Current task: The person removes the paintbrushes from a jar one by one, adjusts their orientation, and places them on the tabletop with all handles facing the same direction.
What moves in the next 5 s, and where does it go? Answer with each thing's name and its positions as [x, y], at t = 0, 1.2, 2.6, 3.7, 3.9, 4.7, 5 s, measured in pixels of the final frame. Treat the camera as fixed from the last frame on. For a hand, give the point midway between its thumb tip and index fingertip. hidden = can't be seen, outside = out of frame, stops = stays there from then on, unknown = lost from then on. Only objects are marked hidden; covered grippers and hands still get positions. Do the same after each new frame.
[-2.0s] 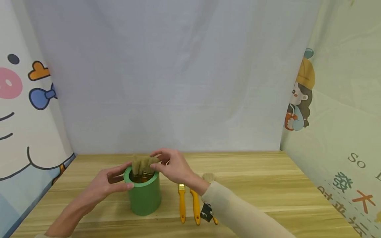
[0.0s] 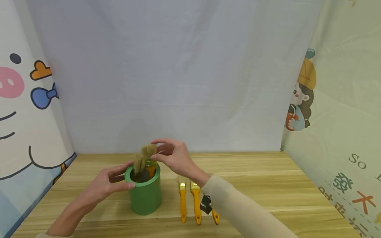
wide yellow-handled paintbrush: [150, 164] [166, 143] [198, 180] [227, 188] [229, 191] [229, 194] [227, 194]
right hand: [151, 148] [170, 122] [198, 153] [222, 164] [223, 167] [222, 172] [221, 172]

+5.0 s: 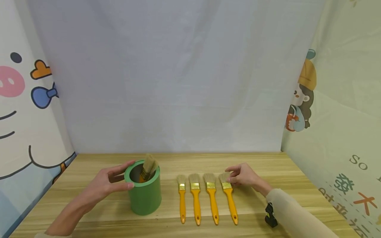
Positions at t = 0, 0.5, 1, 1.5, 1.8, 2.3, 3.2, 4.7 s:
right hand: [221, 173] [222, 174] [222, 174] [222, 175] [222, 175] [221, 165] [186, 171] [150, 162]

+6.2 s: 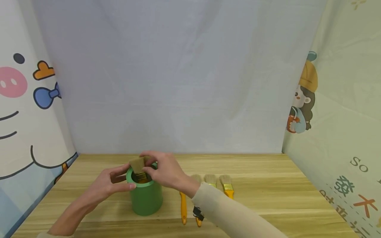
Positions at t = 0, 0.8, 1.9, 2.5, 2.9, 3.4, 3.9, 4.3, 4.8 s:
wide yellow-handled paintbrush: [140, 172] [141, 169] [150, 157] [161, 146] [177, 159] [193, 175] [209, 187] [228, 190] [242, 192]
right hand: [141, 161] [140, 159] [150, 138] [163, 125] [177, 137] [193, 153] [207, 163] [224, 165] [235, 168]

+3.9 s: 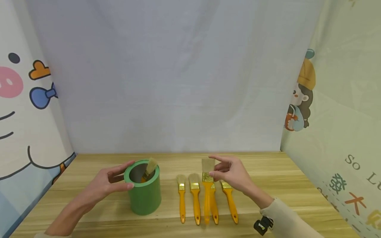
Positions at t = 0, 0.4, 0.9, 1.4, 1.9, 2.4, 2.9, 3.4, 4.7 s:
wide yellow-handled paintbrush: [208, 186] [227, 189] [242, 192] [245, 195] [244, 195] [244, 194] [243, 194] [243, 194] [240, 191]
right hand: [205, 162] [222, 164] [233, 167] [236, 172] [235, 173] [234, 174] [233, 174] [233, 175] [210, 169]

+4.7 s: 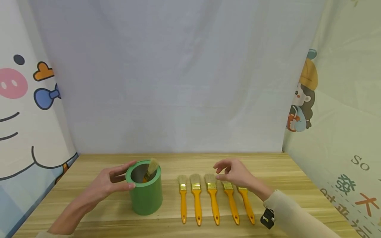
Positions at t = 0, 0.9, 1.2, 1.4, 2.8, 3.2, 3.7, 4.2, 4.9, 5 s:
narrow yellow-handled paintbrush: [150, 171] [150, 171] [150, 171] [149, 172] [137, 168] [137, 168] [139, 169] [145, 165] [150, 153] [151, 151]
right hand: [211, 170] [167, 167] [156, 162] [153, 162] [135, 164] [134, 163] [138, 159] [143, 149] [150, 133] [152, 130]

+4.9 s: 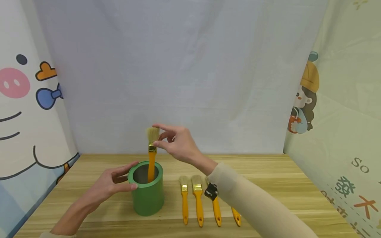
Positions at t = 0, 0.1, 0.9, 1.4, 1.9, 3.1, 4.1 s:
narrow yellow-handled paintbrush: [152, 154] [153, 152] [174, 151] [189, 169] [204, 184] [255, 193] [259, 196]
right hand: [153, 134] [154, 131] [177, 130] [189, 145] [201, 157] [246, 169] [250, 176]

